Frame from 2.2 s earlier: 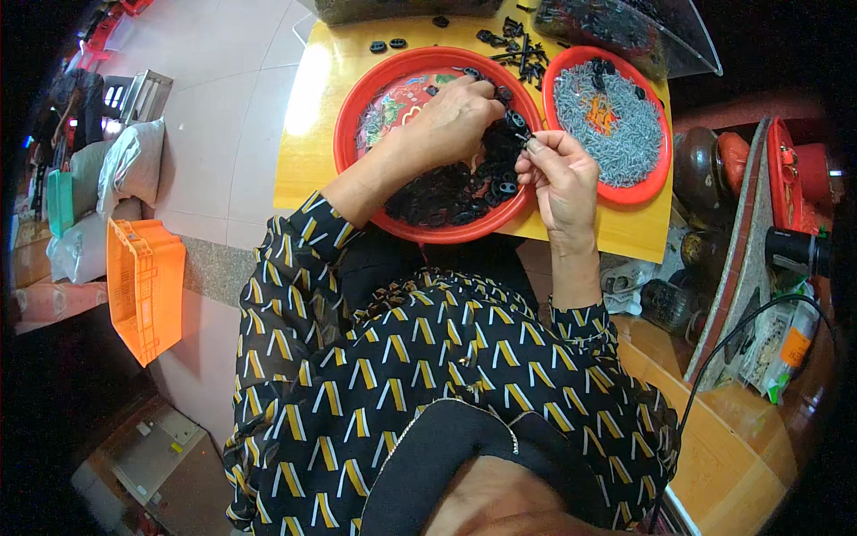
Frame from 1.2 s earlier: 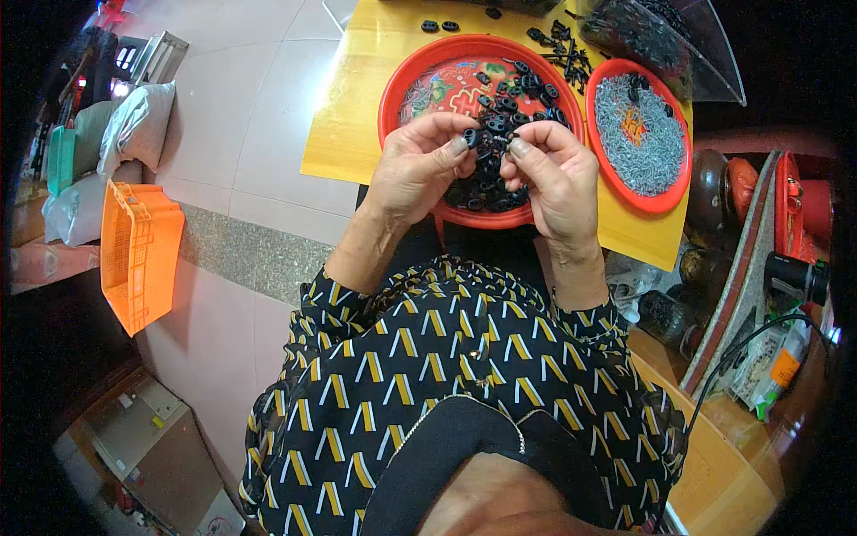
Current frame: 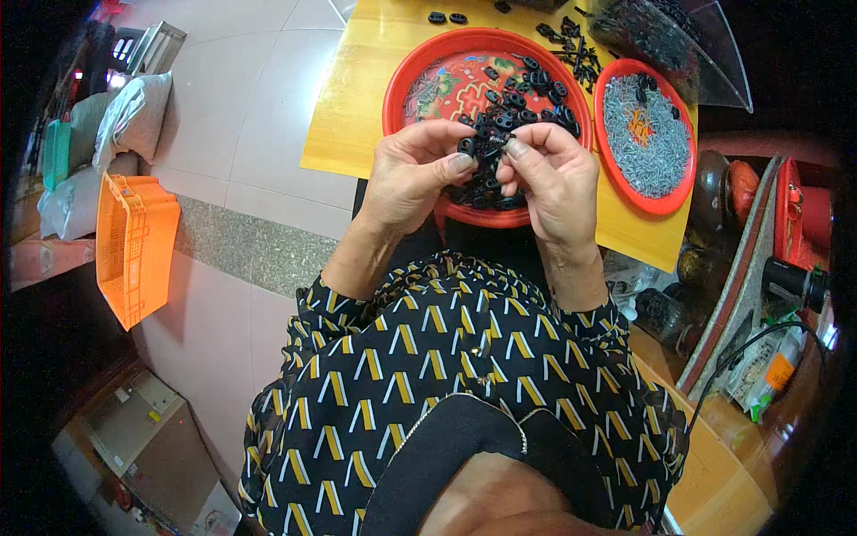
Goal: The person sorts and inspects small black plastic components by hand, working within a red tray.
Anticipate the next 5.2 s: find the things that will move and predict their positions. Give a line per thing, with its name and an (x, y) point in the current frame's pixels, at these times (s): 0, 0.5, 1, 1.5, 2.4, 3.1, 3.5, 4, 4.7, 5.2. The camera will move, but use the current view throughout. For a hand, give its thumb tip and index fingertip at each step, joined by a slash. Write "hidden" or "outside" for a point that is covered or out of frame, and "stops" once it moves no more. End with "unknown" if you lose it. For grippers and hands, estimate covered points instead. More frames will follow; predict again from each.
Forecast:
black oval cord-lock housing: (466, 146) (470, 146) (470, 147) (472, 147) (480, 157) (483, 162) (488, 158) (479, 173) (482, 211) (485, 206)
black plastic plunger with spring: (503, 139) (493, 150) (491, 152) (491, 151) (492, 159) hidden hidden hidden hidden hidden
left hand: (465, 162)/(471, 133) (470, 161)/(473, 131) (474, 162)/(472, 133) (472, 163)/(472, 132) (482, 170)/(483, 141) (485, 169)/(483, 150) (489, 171)/(492, 142) (482, 193)/(479, 155) (481, 228)/(484, 193) (483, 227)/(480, 192)
right hand: (514, 141)/(510, 137) (501, 153)/(498, 149) (501, 152)/(499, 154) (500, 154)/(497, 152) (498, 161)/(491, 154) (497, 167)/(495, 161) (508, 161)/(500, 156) (514, 175)/(501, 176) (500, 208)/(493, 214) (521, 208)/(510, 213)

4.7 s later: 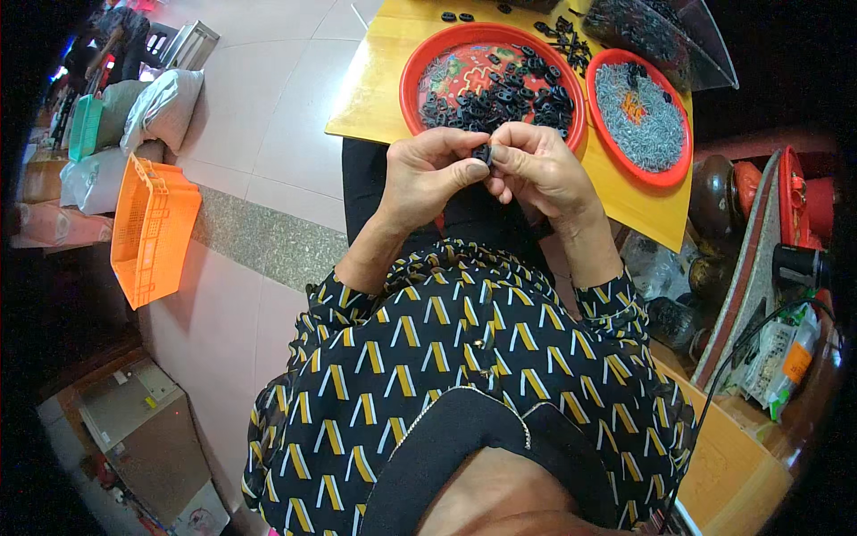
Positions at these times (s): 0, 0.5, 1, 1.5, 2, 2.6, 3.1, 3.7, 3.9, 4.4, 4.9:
left hand: (481, 168)/(483, 138) (484, 170)/(481, 140) (462, 196)/(465, 190) (459, 230)/(452, 224) (466, 234)/(462, 225) (480, 249)/(471, 244) (482, 257)/(479, 249) (472, 261)/(471, 248) (474, 263)/(469, 251) (475, 254)/(484, 239) (486, 57)/(489, 50)
right hand: (497, 146)/(492, 157) (517, 148)/(508, 158) (688, 7)/(675, 7) (580, 164)/(581, 162) (585, 157)/(585, 155) (584, 162)/(585, 160) (586, 161)/(588, 162) (584, 162)/(586, 161) (584, 160)/(584, 161) (501, 59)/(492, 52) (512, 77)/(515, 74)

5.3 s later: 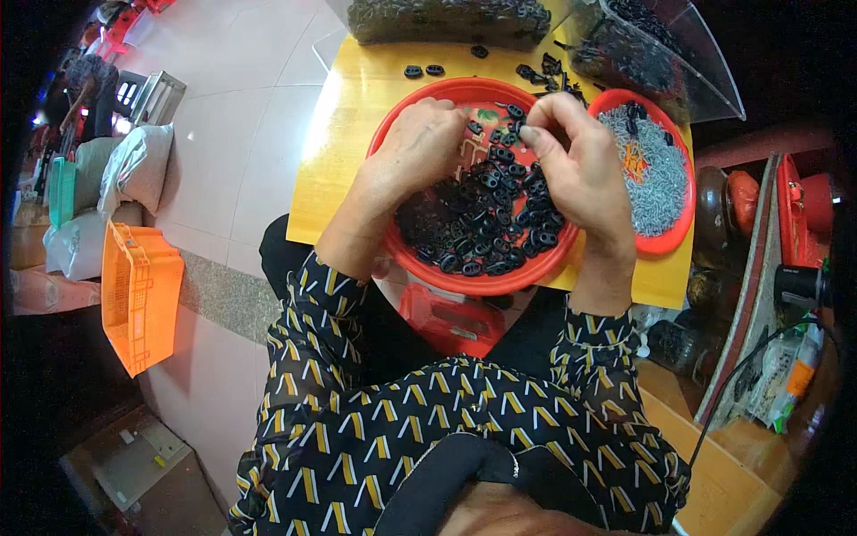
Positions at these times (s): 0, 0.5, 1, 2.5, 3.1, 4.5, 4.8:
small black plastic plunger: (520, 129) (545, 125) (522, 130) (526, 134) (550, 119) (517, 134) (515, 134)
left hand: (463, 143)/(456, 135) (511, 137)/(517, 125) (512, 142)/(518, 128) (510, 136)/(515, 113) (493, 176)/(495, 160) (486, 150)/(494, 122) (488, 156)/(492, 121)
right hand: (531, 132)/(539, 129) (549, 126)/(546, 122) (525, 138)/(523, 129) (529, 140)/(522, 138) (564, 118)/(557, 113) (530, 133)/(521, 127) (524, 135)/(516, 132)

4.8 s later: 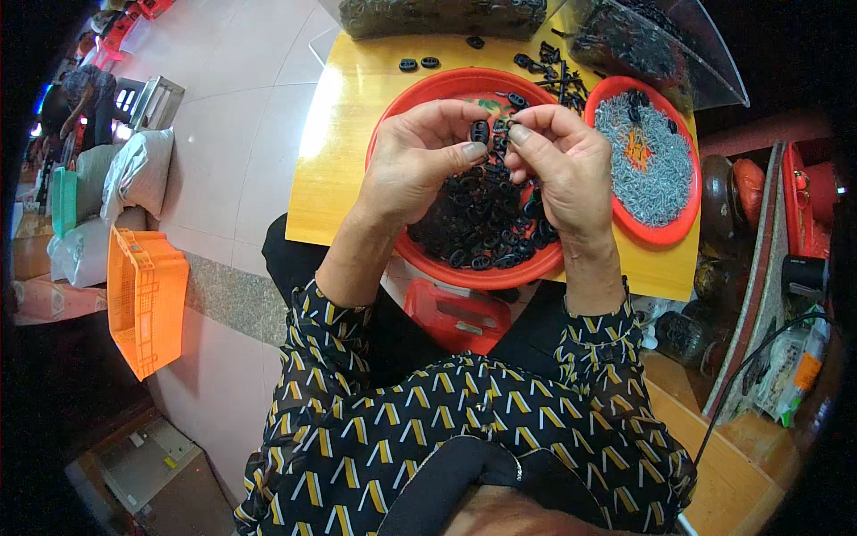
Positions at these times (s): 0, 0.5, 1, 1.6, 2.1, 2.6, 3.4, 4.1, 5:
black oval cord-lock housing: (479, 133) (484, 135) (483, 135) (486, 136) (483, 132) (482, 131) (491, 147) (497, 154) (489, 141)
left hand: (483, 148)/(486, 113) (488, 152)/(492, 115) (487, 151)/(493, 115) (487, 150)/(494, 114) (485, 144)/(491, 113) (484, 143)/(490, 112) (487, 161)/(497, 128) (501, 166)/(507, 140) (487, 154)/(493, 121)

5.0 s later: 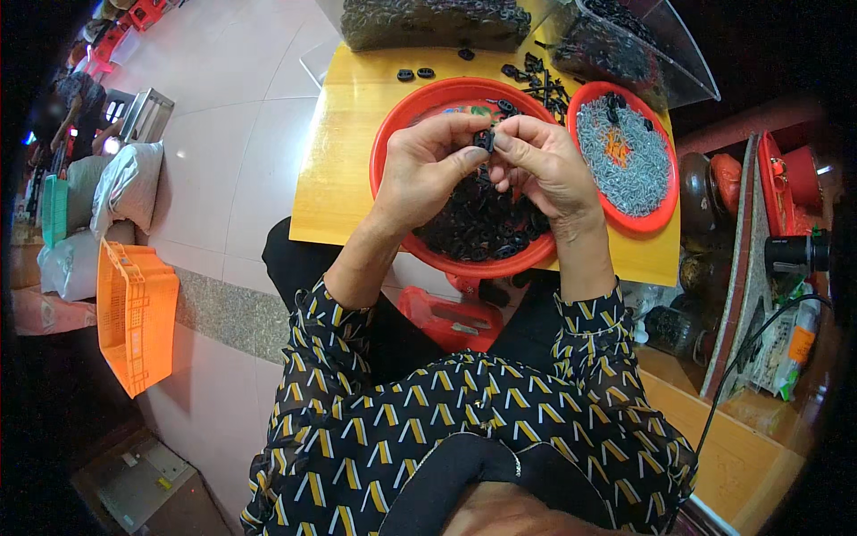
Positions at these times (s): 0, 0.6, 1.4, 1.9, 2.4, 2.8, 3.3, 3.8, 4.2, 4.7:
small black plastic plunger: hidden hidden hidden hidden hidden hidden hidden hidden (477, 110) (456, 119)
small metal spring: hidden hidden hidden hidden hidden hidden hidden (444, 100) (454, 113) (452, 122)
left hand: (482, 151)/(487, 122) (439, 119)/(436, 103) (344, 24)/(342, 17) (401, 148)/(410, 142) (414, 145)/(421, 135) (430, 148)/(430, 135) (428, 122)/(423, 121) (435, 98)/(441, 106) (447, 119)/(446, 112) (449, 124)/(448, 119)
right hand: (502, 135)/(493, 139) (594, 50)/(583, 46) (316, 478)/(316, 475) (317, 465)/(321, 455) (312, 458)/(292, 444) (329, 471)/(288, 444) (451, 212)/(451, 208) (461, 128)/(464, 112) (476, 111)/(469, 100) (456, 121)/(456, 130)

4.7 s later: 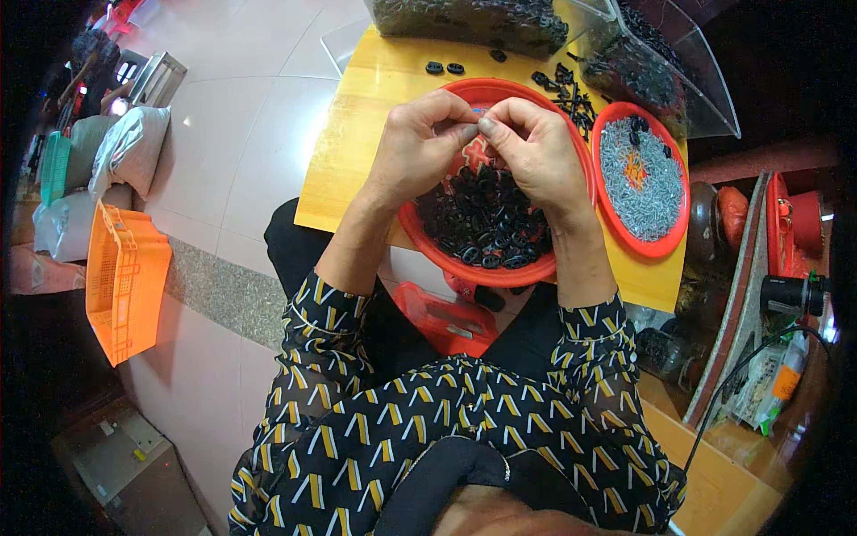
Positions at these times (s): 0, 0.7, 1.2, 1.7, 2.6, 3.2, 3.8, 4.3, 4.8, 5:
small black plastic plunger: (482, 121) (480, 135) (499, 130) (498, 150) (495, 150) (588, 123) (574, 123) (546, 128) (509, 158) (505, 159)
small metal spring: (477, 123) (476, 130) (472, 125) (486, 139) (492, 148) (581, 120) (569, 118) (536, 138) (502, 160) (498, 162)
black oval cord-lock housing: hidden hidden hidden hidden hidden hidden (519, 143) (502, 148) (490, 137) (487, 135)
left hand: (474, 125)/(473, 120) (471, 130)/(474, 141) (464, 117)/(467, 122) (476, 138)/(483, 148) (487, 147)/(490, 155) (482, 133)/(486, 119) (509, 149)/(520, 140) (499, 157)/(507, 137) (488, 141)/(495, 132) (483, 136)/(490, 130)
right hand: (483, 124)/(481, 132) (483, 140)/(488, 144) (500, 130)/(500, 128) (505, 150)/(499, 142) (498, 152)/(495, 151) (596, 125)/(591, 110) (586, 125)/(575, 113) (563, 121)/(550, 122) (523, 150)/(511, 148) (513, 155)/(503, 152)

